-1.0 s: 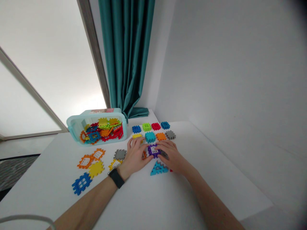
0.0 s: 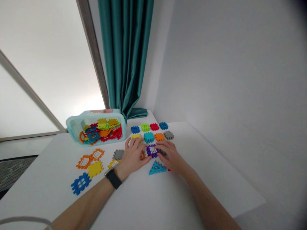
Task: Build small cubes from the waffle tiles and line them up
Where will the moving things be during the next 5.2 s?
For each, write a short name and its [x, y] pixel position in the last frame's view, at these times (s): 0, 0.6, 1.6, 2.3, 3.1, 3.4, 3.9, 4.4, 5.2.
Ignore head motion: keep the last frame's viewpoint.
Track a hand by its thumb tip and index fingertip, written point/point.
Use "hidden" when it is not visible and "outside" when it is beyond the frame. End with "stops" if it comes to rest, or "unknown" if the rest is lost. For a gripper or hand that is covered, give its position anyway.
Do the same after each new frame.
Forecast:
red four-pane waffle tile: hidden hidden hidden hidden [97, 157] [96, 158] [95, 156] [99, 164] [99, 159]
left hand: [150, 157]/[148, 148] [128, 158]/[128, 151] [84, 161]/[87, 162] [85, 159]/[89, 158] [94, 168]/[100, 157] [92, 164]/[97, 159] [92, 164]/[90, 158] [97, 171]/[98, 161] [90, 167]/[94, 156]
right hand: [160, 153]/[154, 149] [144, 156]/[138, 154] [107, 161]/[102, 159] [103, 149]/[102, 140] [104, 168]/[94, 165] [108, 166]/[97, 165] [106, 162]/[103, 157] [102, 160]/[103, 153] [101, 157]/[106, 150]

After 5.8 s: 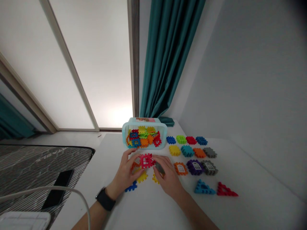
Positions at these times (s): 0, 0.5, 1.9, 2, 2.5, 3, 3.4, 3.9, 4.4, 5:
red four-pane waffle tile: [146, 161] [146, 162] [147, 164] [147, 165] [148, 165] stops
left hand: [142, 168]/[142, 156] [142, 168]/[142, 156] [144, 171]/[144, 158] [145, 172]/[145, 161] [142, 163]/[143, 169] [142, 162]/[142, 170] [142, 162]/[142, 167] [141, 167]/[145, 167] [148, 175]/[148, 162] [147, 174]/[148, 162]
right hand: [155, 168]/[150, 159] [155, 168]/[149, 164] [155, 169]/[148, 164] [156, 169]/[149, 165] [152, 165]/[150, 168] [151, 166]/[150, 170] [151, 166]/[151, 171] [153, 167]/[150, 165] [152, 173]/[149, 165] [153, 173]/[147, 168]

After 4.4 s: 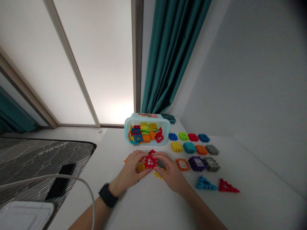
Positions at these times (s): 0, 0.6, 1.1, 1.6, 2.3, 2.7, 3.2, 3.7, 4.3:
red four-pane waffle tile: [151, 162] [150, 162] [151, 161] [151, 160] [177, 154] [195, 145] [199, 135] [197, 135] [196, 135]
left hand: [151, 170]/[150, 157] [149, 169]/[151, 157] [148, 168]/[147, 155] [150, 168]/[148, 157] [175, 161]/[172, 150] [193, 151]/[191, 141] [194, 140]/[197, 133] [193, 140]/[194, 137] [192, 140]/[192, 136]
right hand: [155, 168]/[152, 160] [155, 168]/[150, 162] [155, 168]/[150, 162] [156, 167]/[151, 161] [184, 161]/[176, 154] [201, 151]/[195, 144] [204, 140]/[199, 136] [200, 139]/[196, 134] [200, 140]/[196, 136]

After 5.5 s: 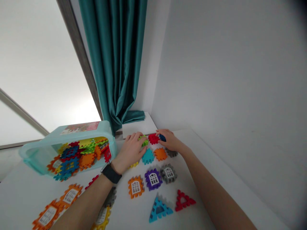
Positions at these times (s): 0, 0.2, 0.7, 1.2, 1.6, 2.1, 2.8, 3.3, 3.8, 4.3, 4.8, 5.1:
blue square waffle tile: [70, 166] [70, 166] [70, 166] [70, 166] [70, 166] [70, 166] [70, 166] [70, 166] [70, 166] [69, 167] [73, 167] [77, 168]
teal waffle tile: hidden hidden hidden hidden hidden hidden hidden hidden hidden [65, 176] [6, 211] hidden
left hand: [146, 147]/[147, 140] [146, 147]/[147, 142] [148, 149]/[147, 147] [134, 161]/[135, 159] [105, 174]/[109, 170] [53, 198]/[62, 191] [38, 196]/[37, 173] [34, 197]/[37, 178] [45, 204]/[55, 198] [38, 201]/[51, 195] [39, 200]/[51, 195] [41, 200]/[53, 193]
right hand: [160, 141]/[156, 138] [160, 141]/[156, 137] [153, 144]/[148, 140] [142, 155]/[136, 151] [129, 165]/[123, 160] [97, 181]/[91, 176] [104, 180]/[99, 173] [107, 178]/[103, 171] [87, 192]/[78, 189] [66, 183]/[66, 166] [75, 172]/[73, 168] [80, 171]/[78, 168]

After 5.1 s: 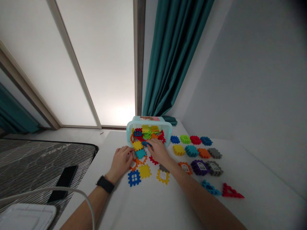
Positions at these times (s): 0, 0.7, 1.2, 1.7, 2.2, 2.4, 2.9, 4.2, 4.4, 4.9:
blue square waffle tile: [145, 144] [148, 149] hidden hidden hidden hidden hidden hidden hidden hidden
yellow waffle tile: [138, 146] [138, 149] [131, 147] [137, 150] hidden hidden hidden [138, 155] stops
orange tile with white window: hidden hidden [140, 148] [147, 148] [146, 152] [145, 152] [143, 157] [145, 153] stops
left hand: [131, 154]/[135, 153] [135, 157]/[136, 152] [129, 152]/[129, 148] [134, 156]/[134, 150] [138, 154]/[140, 154] [141, 154]/[141, 156] [138, 152]/[139, 156] [141, 161]/[141, 148] stops
right hand: [148, 145]/[145, 144] [147, 148]/[145, 148] [143, 151]/[139, 148] [150, 153]/[147, 147] [148, 158]/[148, 154] [147, 159]/[148, 156] [149, 161]/[144, 158] [152, 159]/[148, 155] stops

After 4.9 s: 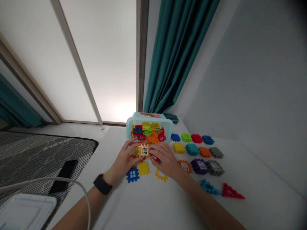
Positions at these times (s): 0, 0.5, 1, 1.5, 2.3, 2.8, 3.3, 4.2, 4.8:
orange tile with white window: [144, 151] [144, 151] [146, 152] [147, 153] [147, 154] [147, 153] [145, 153] [152, 157] [177, 160]
left hand: [141, 157]/[141, 146] [142, 159]/[142, 148] [142, 153]/[142, 157] [142, 152]/[143, 157] [142, 152]/[142, 156] [142, 152]/[141, 154] [144, 159]/[141, 147] [149, 164]/[147, 152] [174, 168]/[172, 157]
right hand: [151, 157]/[147, 154] [151, 156]/[147, 155] [150, 151]/[149, 153] [150, 150]/[150, 155] [148, 151]/[150, 159] [151, 152]/[150, 154] [151, 157]/[148, 157] [154, 163]/[151, 152] [180, 168]/[177, 156]

